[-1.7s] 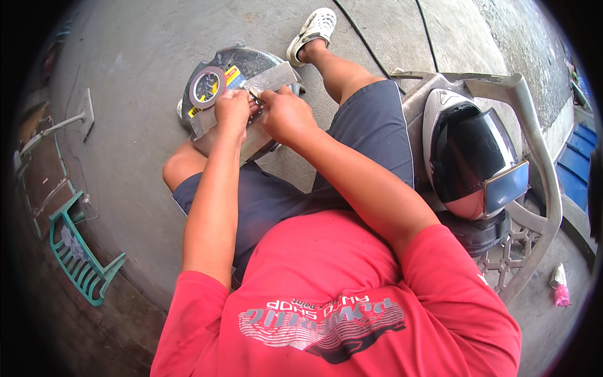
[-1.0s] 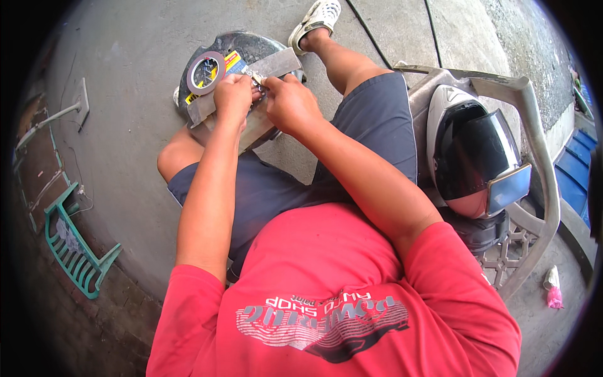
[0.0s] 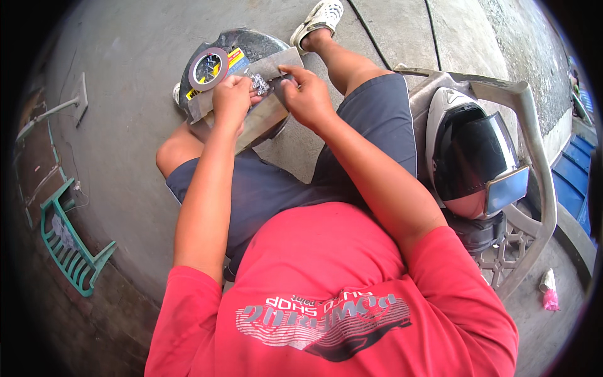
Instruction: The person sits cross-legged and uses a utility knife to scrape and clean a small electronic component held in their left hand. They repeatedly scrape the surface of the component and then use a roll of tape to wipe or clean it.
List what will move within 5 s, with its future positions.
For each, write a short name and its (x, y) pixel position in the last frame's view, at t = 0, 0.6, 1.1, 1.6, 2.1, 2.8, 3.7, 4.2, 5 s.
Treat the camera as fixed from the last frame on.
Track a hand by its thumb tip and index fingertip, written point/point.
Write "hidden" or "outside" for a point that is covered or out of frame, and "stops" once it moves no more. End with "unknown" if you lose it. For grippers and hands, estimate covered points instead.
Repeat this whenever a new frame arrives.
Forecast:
small silver emblem-like component: (258, 85) (270, 95) (261, 104) (259, 103) (261, 91) stops
orange and black utility knife: (287, 80) (301, 118) (333, 141) (328, 143) (275, 100) (264, 96) (261, 90) (262, 94) (263, 87)
left hand: (248, 79)/(253, 83) (268, 105)/(270, 97) (265, 122)/(264, 106) (258, 115)/(261, 102) (263, 98)/(269, 90) (260, 98)/(266, 101) (256, 97)/(266, 94) stops
right hand: (283, 83)/(282, 70) (276, 103)/(279, 108) (309, 132)/(304, 132) (308, 108)/(304, 131) (274, 97)/(282, 111) (265, 93)/(273, 104) (262, 91)/(269, 102) (263, 94)/(274, 104) (262, 88)/(277, 97)

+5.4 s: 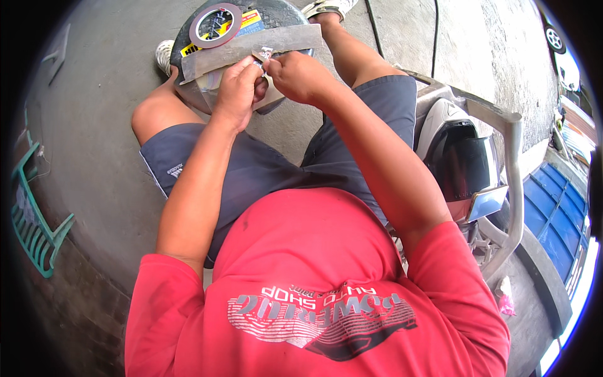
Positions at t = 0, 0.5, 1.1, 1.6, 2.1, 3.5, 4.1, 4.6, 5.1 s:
small silver emblem-like component: (262, 59) (259, 63) (263, 63) (260, 58) (254, 57) (253, 53) (254, 50) stops
orange and black utility knife: (266, 62) (265, 57) (268, 59) (264, 56) (286, 63) (270, 58) (276, 60) (268, 55) (267, 58)
left hand: (261, 69)/(273, 63) (258, 68)/(271, 60) (260, 67)/(271, 63) (259, 63)/(267, 64) (253, 51)/(250, 59) (251, 53)/(247, 58) (251, 46)/(251, 49) stops
right hand: (267, 63)/(278, 75) (267, 59)/(278, 70) (270, 62)/(278, 72) (262, 57)/(274, 63) (283, 73)/(286, 60) (276, 63)/(272, 59) (276, 63)/(272, 59) (269, 57)/(266, 54) (272, 65)/(269, 59)

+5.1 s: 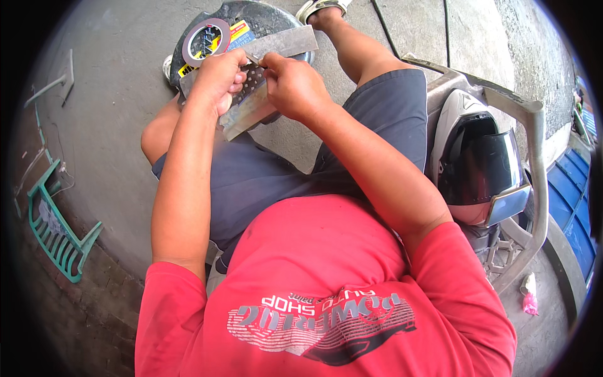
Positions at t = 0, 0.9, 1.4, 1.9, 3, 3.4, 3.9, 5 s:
orange and black utility knife: (263, 67) (269, 67) (266, 67) (279, 60) (265, 65) (258, 65) (263, 65) (275, 67)

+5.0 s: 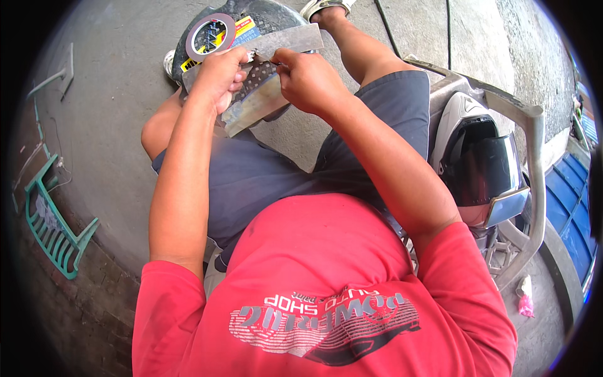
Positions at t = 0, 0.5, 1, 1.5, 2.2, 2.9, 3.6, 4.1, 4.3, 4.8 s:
small silver emblem-like component: (250, 57) (249, 54) (247, 73) (267, 132) (277, 145) (288, 153) (283, 158) (291, 163) (289, 159) (281, 151)
orange and black utility knife: (280, 64) (285, 66) (322, 83) (306, 93) (344, 128) (314, 130) (341, 139) (332, 129) (332, 128) (343, 149)
left hand: (248, 55)/(245, 56) (246, 53)/(245, 56) (239, 82)/(253, 75) (263, 142)/(281, 130) (268, 160)/(287, 142) (289, 163)/(302, 152) (275, 170)/(291, 160) (286, 173)/(291, 148) (288, 167)/(291, 142) (281, 165)/(287, 142)
right hand: (281, 71)/(277, 65) (284, 70)/(280, 64) (286, 69)/(285, 63) (280, 114)/(288, 116) (307, 136)/(305, 134) (310, 140)/(323, 129) (302, 155)/(305, 151) (308, 144)/(312, 147) (305, 134)/(309, 137) (317, 126)/(315, 140)

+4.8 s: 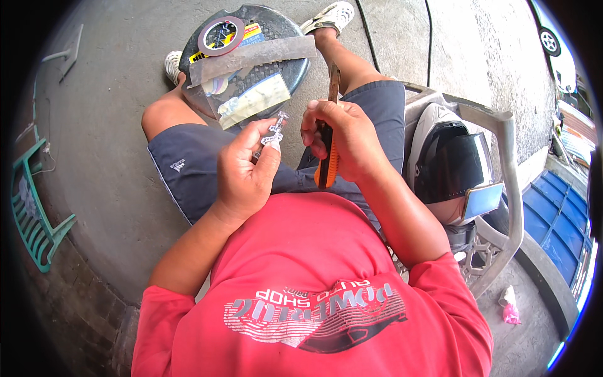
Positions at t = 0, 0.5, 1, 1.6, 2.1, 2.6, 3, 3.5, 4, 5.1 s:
small silver emblem-like component: (274, 132) (279, 137) (275, 125) (277, 128) (285, 138) (289, 143) (293, 143) (284, 137) (285, 136) (262, 66)
orange and black utility knife: (329, 132) (327, 125) (326, 130) (329, 113) (322, 116) (337, 125) (323, 127) (328, 131) (328, 131) (297, 88)
left hand: (273, 144)/(281, 125) (276, 149)/(282, 129) (272, 138)/(281, 120) (270, 139)/(284, 131) (273, 141)/(291, 142) (274, 146)/(293, 149) (276, 149)/(293, 149) (276, 145)/(289, 144) (280, 145)/(288, 144) (267, 75)/(271, 73)
right hand: (308, 111)/(306, 123) (296, 120)/(297, 128) (309, 112)/(308, 123) (294, 121)/(291, 113) (296, 117)/(302, 126) (306, 128)/(303, 135) (303, 102)/(304, 120) (295, 133)/(298, 137) (297, 136)/(298, 138) (287, 88)/(284, 67)

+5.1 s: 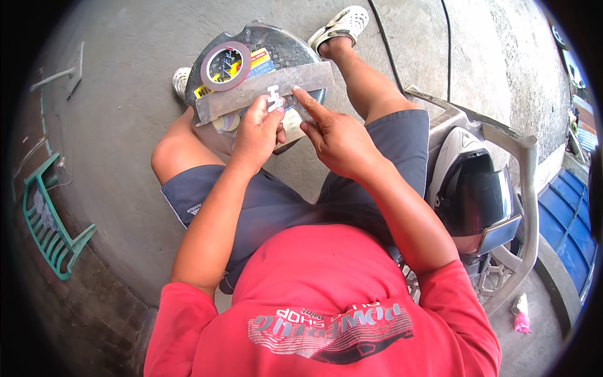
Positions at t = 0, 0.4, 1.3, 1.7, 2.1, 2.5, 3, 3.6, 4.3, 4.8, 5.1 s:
orange and black utility knife: (315, 125) (300, 115) (293, 113) (292, 111) (293, 107) (310, 111) (301, 112) (307, 107) (304, 109) (307, 105) (326, 113)
right hand: (304, 126)/(300, 100) (301, 121)/(289, 104) (299, 119)/(288, 103) (297, 117)/(288, 101) (297, 111)/(290, 99) (301, 111)/(289, 100) (298, 108)/(287, 101) (297, 110)/(286, 101) (298, 108)/(287, 99) (298, 103)/(288, 93) (284, 107)/(294, 93)

